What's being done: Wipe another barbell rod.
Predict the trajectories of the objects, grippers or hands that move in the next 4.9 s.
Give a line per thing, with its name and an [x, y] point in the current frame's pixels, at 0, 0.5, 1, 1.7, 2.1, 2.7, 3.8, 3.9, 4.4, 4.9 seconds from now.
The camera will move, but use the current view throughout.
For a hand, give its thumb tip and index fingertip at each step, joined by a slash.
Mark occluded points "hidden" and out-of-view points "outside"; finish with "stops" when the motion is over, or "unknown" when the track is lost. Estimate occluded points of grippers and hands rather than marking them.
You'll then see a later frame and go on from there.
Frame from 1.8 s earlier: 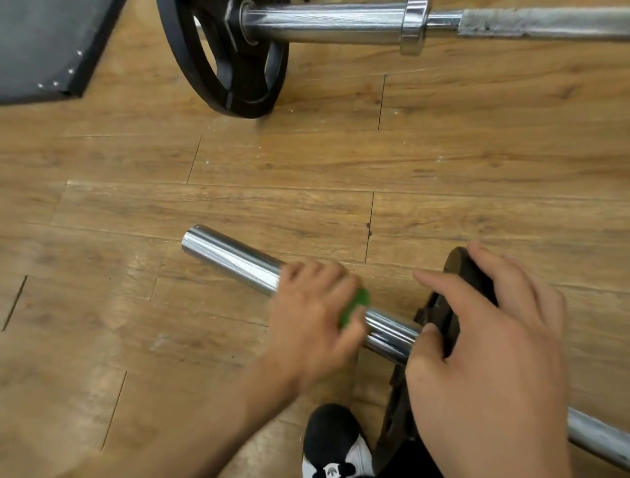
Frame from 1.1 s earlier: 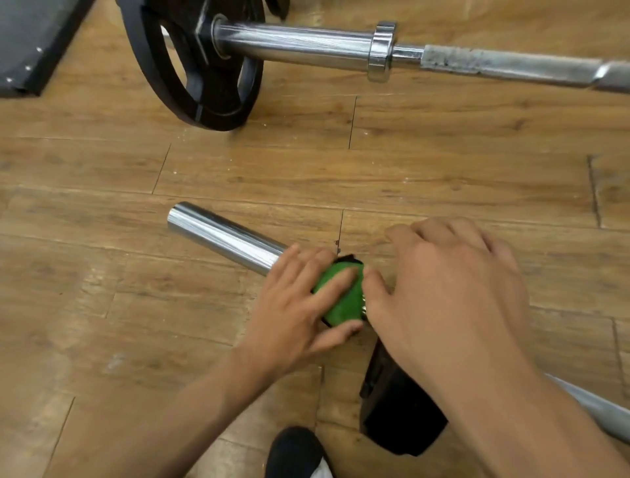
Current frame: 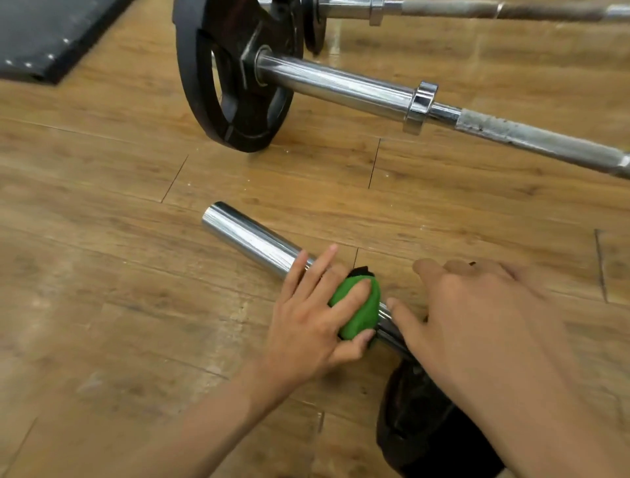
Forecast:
green and black sponge: [354, 304] [260, 282] [224, 339] [222, 289] [333, 285] [284, 210] [349, 358] [334, 360] [363, 381] [289, 286]
chrome barbell with medium black plate: [399, 335] [367, 372] outside [393, 419] [402, 345] [431, 303] [507, 460] [480, 396] outside [440, 413]
left hand: [368, 321]/[360, 280] [270, 283]/[261, 275] [237, 335]/[220, 322] [239, 302]/[220, 262] [345, 299]/[337, 257] [290, 214]/[284, 186] [371, 366]/[347, 332] [354, 371]/[331, 328] [391, 382]/[361, 359] [298, 277]/[284, 278]
right hand: [393, 294]/[424, 303] [386, 348]/[411, 361] outside/[370, 461] [386, 402]/[399, 385] [423, 308]/[439, 310] [445, 246]/[466, 259] [389, 441]/[385, 436] [391, 468]/[399, 424] outside/[398, 459] [426, 403]/[419, 394]

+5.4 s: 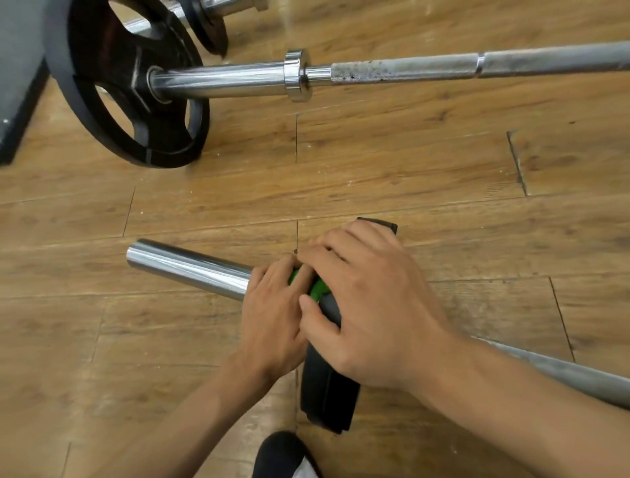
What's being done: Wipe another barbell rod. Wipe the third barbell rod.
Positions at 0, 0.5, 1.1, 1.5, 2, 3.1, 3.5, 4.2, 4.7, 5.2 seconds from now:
green and black sponge: [315, 287] [291, 272] [387, 302] hidden hidden outside outside outside outside [112, 72]
chrome barbell with medium black plate: [333, 310] [330, 282] outside outside outside outside outside outside outside hidden
left hand: [321, 295]/[322, 276] [310, 256]/[289, 264] [511, 282]/[329, 331] unknown
right hand: [301, 300]/[308, 281] [318, 265]/[325, 256] unknown

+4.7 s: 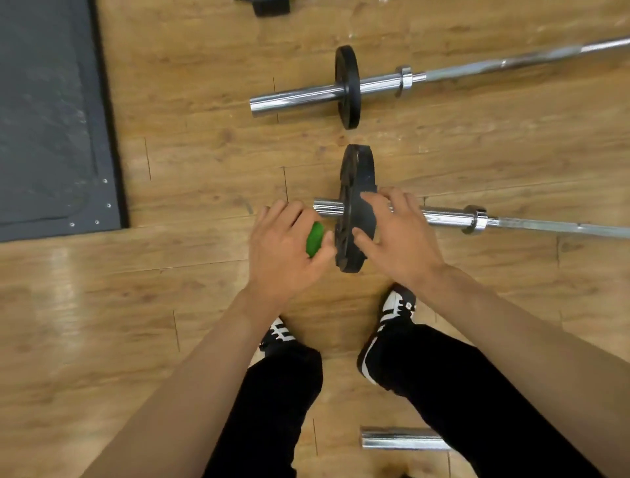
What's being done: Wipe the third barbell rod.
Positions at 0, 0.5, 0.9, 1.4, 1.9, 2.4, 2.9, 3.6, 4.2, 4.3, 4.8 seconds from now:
green and black sponge: [314, 239] [331, 210] [335, 201] [341, 192] [338, 198] [333, 199] [341, 194] [334, 187] [336, 188] [341, 183] [341, 182]
left hand: [323, 229]/[313, 228] [334, 208]/[329, 201] [335, 191]/[332, 195] [338, 195]/[335, 190] [339, 207]/[335, 192] [337, 215]/[336, 191] [335, 200]/[335, 179] [336, 198]/[335, 177] [336, 197]/[335, 181] [336, 183]/[332, 180] [337, 181]/[334, 177]
right hand: [357, 232]/[369, 194] [345, 213]/[364, 177] [344, 198]/[365, 163] [347, 191]/[365, 158] [346, 197]/[363, 164] [346, 190]/[364, 158] [350, 178]/[366, 147] [353, 164]/[368, 137] [350, 173]/[365, 145] [351, 171]/[367, 142] [352, 168]/[366, 140]

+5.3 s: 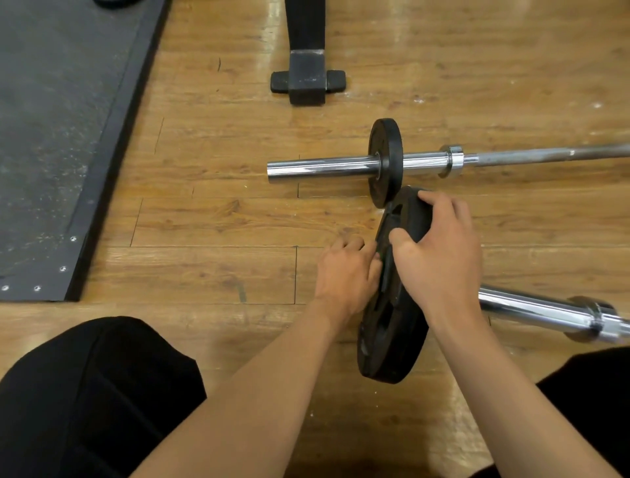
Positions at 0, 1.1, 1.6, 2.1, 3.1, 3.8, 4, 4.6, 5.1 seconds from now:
green and black sponge: hidden hidden [374, 264] [402, 254] [499, 218] [491, 285] [480, 286] [440, 285] [523, 310]
left hand: [374, 251]/[367, 260] [373, 249]/[362, 267] [374, 258]/[363, 261] [375, 257]/[363, 271] [528, 219]/[485, 188] [503, 289]/[476, 277] [494, 294]/[472, 269] [494, 272]/[467, 216] [501, 276]/[457, 220]
right hand: [400, 227]/[420, 191] [397, 238]/[420, 199] [398, 240]/[423, 202] [393, 263]/[422, 221] [533, 253]/[540, 202] [545, 317]/[535, 287] [513, 305]/[498, 277] [448, 280]/[457, 262] [539, 309]/[539, 297]

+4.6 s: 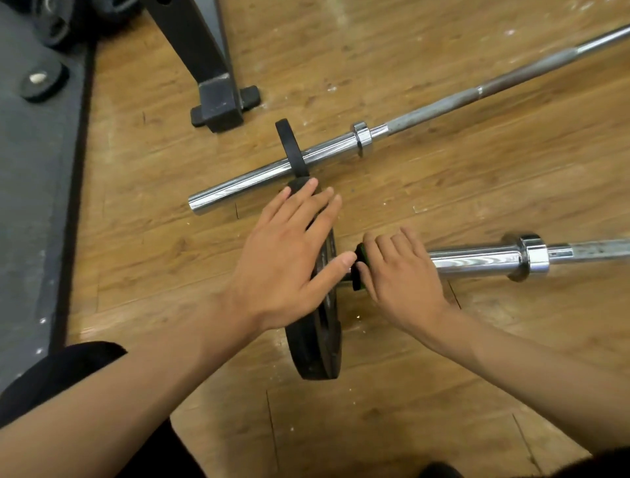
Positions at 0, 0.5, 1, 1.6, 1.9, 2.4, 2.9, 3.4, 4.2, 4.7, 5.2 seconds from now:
green and black sponge: [360, 266] [450, 266] [437, 268] [442, 246] [366, 245] [346, 243] [405, 251] [378, 239] [481, 242] [446, 266] [480, 294]
chrome barbell with large black plates: [532, 255] [532, 255] [532, 255] [532, 255] [532, 255] [528, 239] [526, 239] [532, 241] [542, 249] [540, 267] [569, 300]
left hand: [349, 245]/[333, 196] [343, 250]/[320, 203] [352, 271]/[323, 214] [349, 257]/[315, 190] [345, 240]/[315, 180] [349, 235]/[319, 177] [354, 243]/[329, 185] [353, 243]/[337, 190] [337, 259]/[331, 200] [357, 283]/[344, 231] [341, 338]/[355, 300]
right hand: [363, 260]/[374, 238] [461, 262]/[463, 248] [440, 276]/[443, 230] [435, 252]/[441, 231] [370, 253]/[368, 233] [347, 254]/[345, 231] [408, 258]/[404, 220] [376, 248]/[378, 221] [488, 247]/[490, 231] [446, 256]/[450, 254] [483, 295]/[482, 283]

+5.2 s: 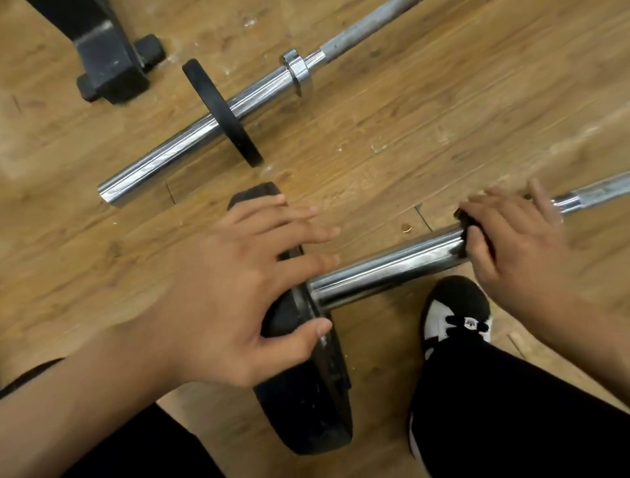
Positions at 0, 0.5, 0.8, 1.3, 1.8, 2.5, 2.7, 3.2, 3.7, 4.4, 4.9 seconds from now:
green and black sponge: [467, 223] [471, 250] hidden hidden hidden [413, 194] [310, 207] [351, 185] [386, 168] [337, 176] [368, 167]
chrome barbell with large black plates: [553, 207] [559, 233] [557, 242] [565, 263] [555, 239] [514, 167] [509, 152] [501, 141] [497, 127] [496, 115] [495, 123]
left hand: [324, 318]/[332, 265] [350, 391]/[359, 327] [346, 401]/[353, 338] [333, 398]/[353, 331] [322, 293]/[347, 248] [318, 260]/[292, 175] [305, 211]/[290, 143] [315, 205]/[298, 156] [296, 177]/[290, 139] [292, 146]/[291, 115] [292, 171]/[286, 133]
right hand: [471, 223]/[465, 210] [469, 249]/[463, 235] [346, 309]/[333, 284] [346, 326]/[351, 313] [363, 287]/[358, 264] [407, 205]/[409, 172] [324, 229]/[307, 195] [354, 204]/[352, 166] [386, 169]/[403, 128] [340, 182]/[339, 143] [374, 167]/[376, 153]

